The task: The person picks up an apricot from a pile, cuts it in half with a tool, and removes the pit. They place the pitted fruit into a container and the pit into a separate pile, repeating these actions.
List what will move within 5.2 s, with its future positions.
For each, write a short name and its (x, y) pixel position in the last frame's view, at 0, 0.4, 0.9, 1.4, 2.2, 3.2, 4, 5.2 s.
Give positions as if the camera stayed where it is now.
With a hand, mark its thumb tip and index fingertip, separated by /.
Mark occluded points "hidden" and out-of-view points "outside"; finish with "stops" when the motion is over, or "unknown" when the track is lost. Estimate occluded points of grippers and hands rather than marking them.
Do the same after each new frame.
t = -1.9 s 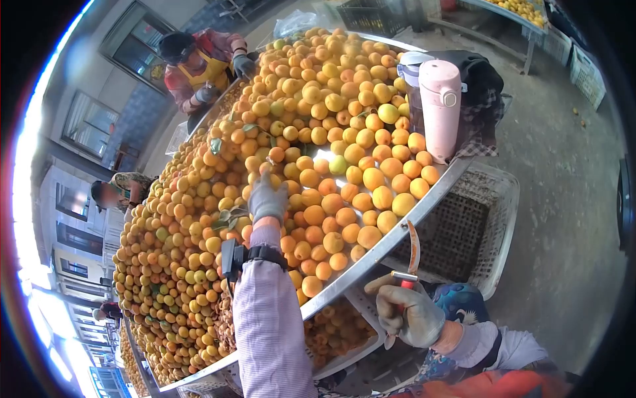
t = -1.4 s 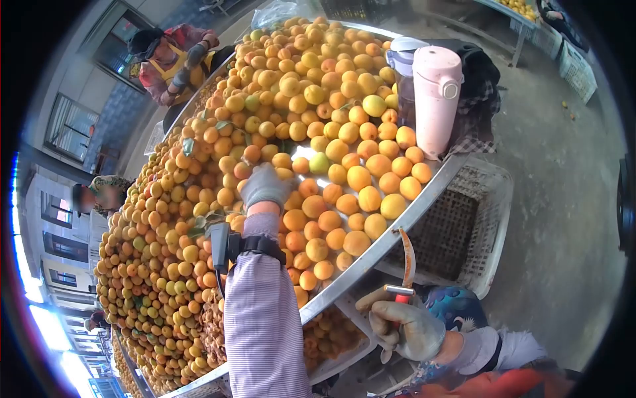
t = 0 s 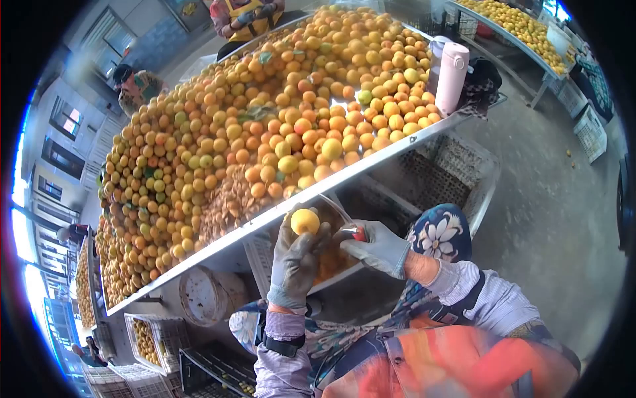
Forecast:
red-handled curved pitting knife: (352, 230) (339, 269) (372, 226) (361, 257) (351, 272) (346, 268) (351, 268) (357, 267)
yellow-orange apricot: (305, 222) (310, 262) (326, 274) (348, 281) (317, 272) (326, 261) (330, 261) (336, 255)
left hand: (309, 235)/(302, 209) (317, 269)/(305, 247) (332, 281)/(323, 260) (359, 288)/(354, 273) (327, 282)/(313, 258) (333, 271)/(324, 250) (338, 268)/(333, 250) (335, 259)/(334, 246)
right hand: (342, 245)/(338, 241) (332, 281)/(335, 281) (340, 233)/(333, 237) (334, 255)/(323, 246) (343, 286)/(345, 284) (342, 276)/(341, 274) (349, 274)/(351, 272) (352, 273)/(354, 272)

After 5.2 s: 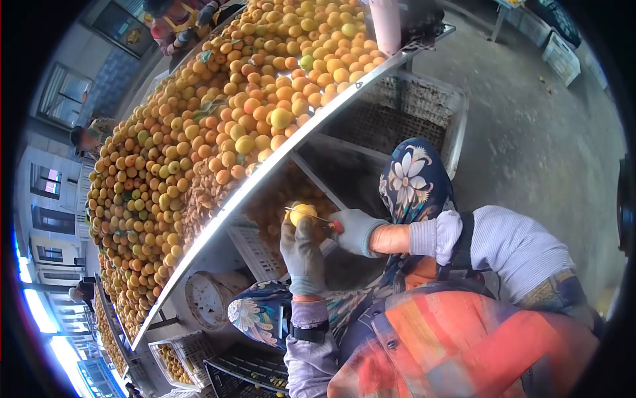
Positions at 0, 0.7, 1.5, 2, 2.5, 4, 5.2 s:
red-handled curved pitting knife: (333, 225) (331, 228) (333, 213) (313, 205) (307, 209) (315, 174) (320, 112)
yellow-orange apricot: (303, 216) (311, 220) (283, 230) (304, 232) (293, 223) (319, 251) (278, 202)
left hand: (301, 219)/(301, 208) (305, 217)/(318, 215) (287, 229)/(281, 218) (322, 234)/(293, 216) (294, 220)/(295, 216) (303, 244)/(308, 232) (270, 196)/(283, 187)
right hand: (329, 232)/(332, 231) (328, 230)/(330, 232) (313, 226)/(316, 227) (294, 209)/(292, 215) (290, 212)/(295, 219) (292, 174)/(285, 187) (301, 105)/(292, 117)

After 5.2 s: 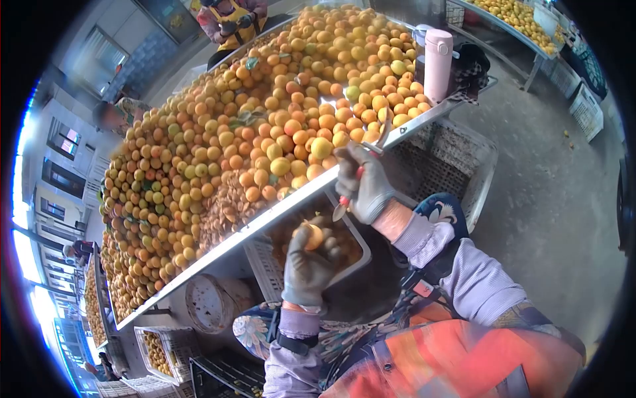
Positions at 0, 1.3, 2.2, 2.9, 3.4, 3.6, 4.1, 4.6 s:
red-handled curved pitting knife: (368, 157) (376, 148) (334, 253) (343, 272) (345, 270) (343, 272) (350, 272) (354, 271)
yellow-orange apricot: hidden hidden (300, 244) (307, 275) (311, 271) (318, 272) (323, 267) (330, 266)
left hand: (304, 230)/(317, 223) (286, 175)/(270, 164) (307, 252)/(293, 228) (315, 282)/(302, 258) (316, 280)/(308, 256) (319, 278)/(314, 255) (323, 271)/(333, 259) (330, 267)/(332, 253)
right hand: (350, 146)/(340, 157) (359, 145)/(351, 155) (329, 266)/(336, 266) (335, 282)/(338, 279) (342, 284)/(344, 283) (338, 284)/(341, 283) (342, 283)/(346, 279) (348, 285)/(351, 283)

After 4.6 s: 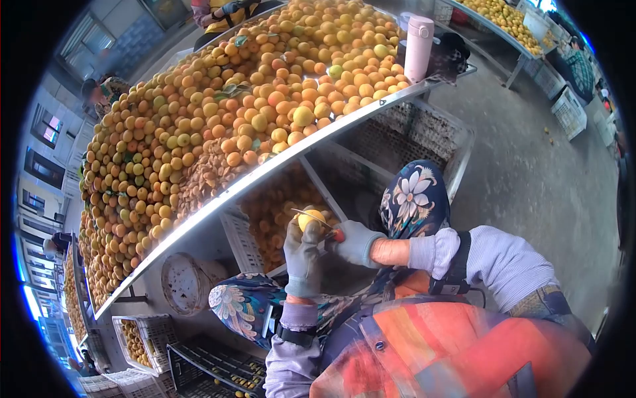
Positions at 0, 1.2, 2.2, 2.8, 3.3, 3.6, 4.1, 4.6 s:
red-handled curved pitting knife: (334, 233) (329, 226) (339, 214) (328, 192) (322, 185) (319, 192) (343, 164) (334, 195)
yellow-orange apricot: (311, 221) (317, 214) (294, 220) (306, 210) (307, 209) (299, 214) (304, 233) (328, 238)
left hand: (311, 220)/(312, 210) (324, 216)/(316, 209) (308, 223)/(288, 205) (316, 211)/(308, 207) (264, 215)/(286, 210) (295, 222)/(278, 210) (321, 242)/(298, 216) (345, 248)/(324, 222)
right hand: (328, 247)/(331, 247) (322, 237)/(324, 237) (324, 225)/(322, 227) (310, 195)/(309, 201) (303, 186)/(300, 196) (300, 194)/(298, 201) (322, 165)/(310, 171) (305, 201)/(296, 199)

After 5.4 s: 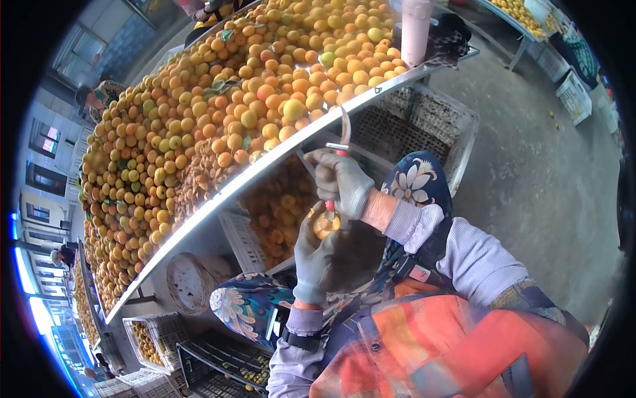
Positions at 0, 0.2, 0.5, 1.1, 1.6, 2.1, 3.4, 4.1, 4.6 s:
red-handled curved pitting knife: (341, 153) (345, 149) (338, 130) (334, 80) (342, 79) (340, 80) (347, 72) (311, 212) (332, 172)
yellow-orange apricot: (326, 225) (326, 209) (320, 193) (252, 144) (238, 142) (248, 153) hidden hidden hidden
large greenish-yellow apricot: (294, 109) (294, 109) (294, 109) (294, 109) (294, 109) (294, 109) (288, 99) (270, 221) (309, 245)
left hand: (335, 229)/(322, 206) (335, 212)/(326, 191) (332, 198)/(319, 176) (253, 137)/(252, 136) (226, 141)/(236, 135) (252, 154)/(244, 139) (296, 107)/(284, 86) (256, 225)/(261, 204) (289, 250)/(303, 228)
right hand: (316, 160)/(307, 163) (322, 146)/(315, 147) (316, 129)/(310, 129) (316, 69)/(307, 72) (325, 68)/(317, 72) (323, 72)/(315, 77) (330, 63)/(324, 68) (304, 221)/(292, 202) (298, 176)/(295, 186)

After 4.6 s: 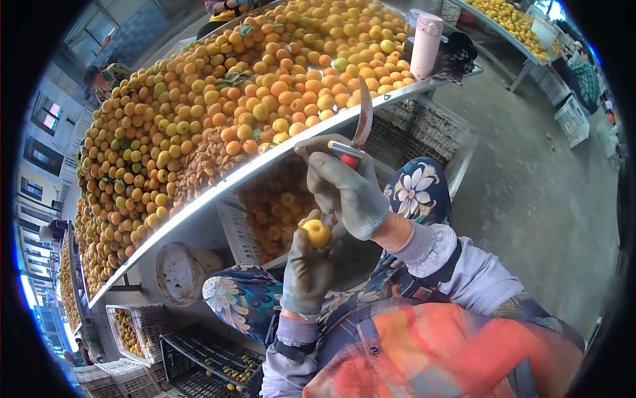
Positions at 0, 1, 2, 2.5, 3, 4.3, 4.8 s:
red-handled curved pitting knife: (351, 157) (362, 166) (327, 222) (322, 215) (325, 214) (337, 219) (335, 211)
large greenish-yellow apricot: (315, 233) (334, 231) (297, 216) (292, 205) (302, 203) (319, 193) (325, 192)
left hand: (296, 235)/(310, 217) (315, 230)/(329, 215) (301, 223)/(292, 201) (307, 218)/(288, 188) (316, 209)/(294, 183) (316, 197)/(317, 184) (319, 194)/(321, 185)
right hand: (319, 158)/(315, 167) (347, 151)/(335, 149) (326, 230)/(324, 231) (321, 223)/(320, 220) (324, 223)/(324, 221) (333, 233)/(329, 232) (333, 218)/(332, 221)

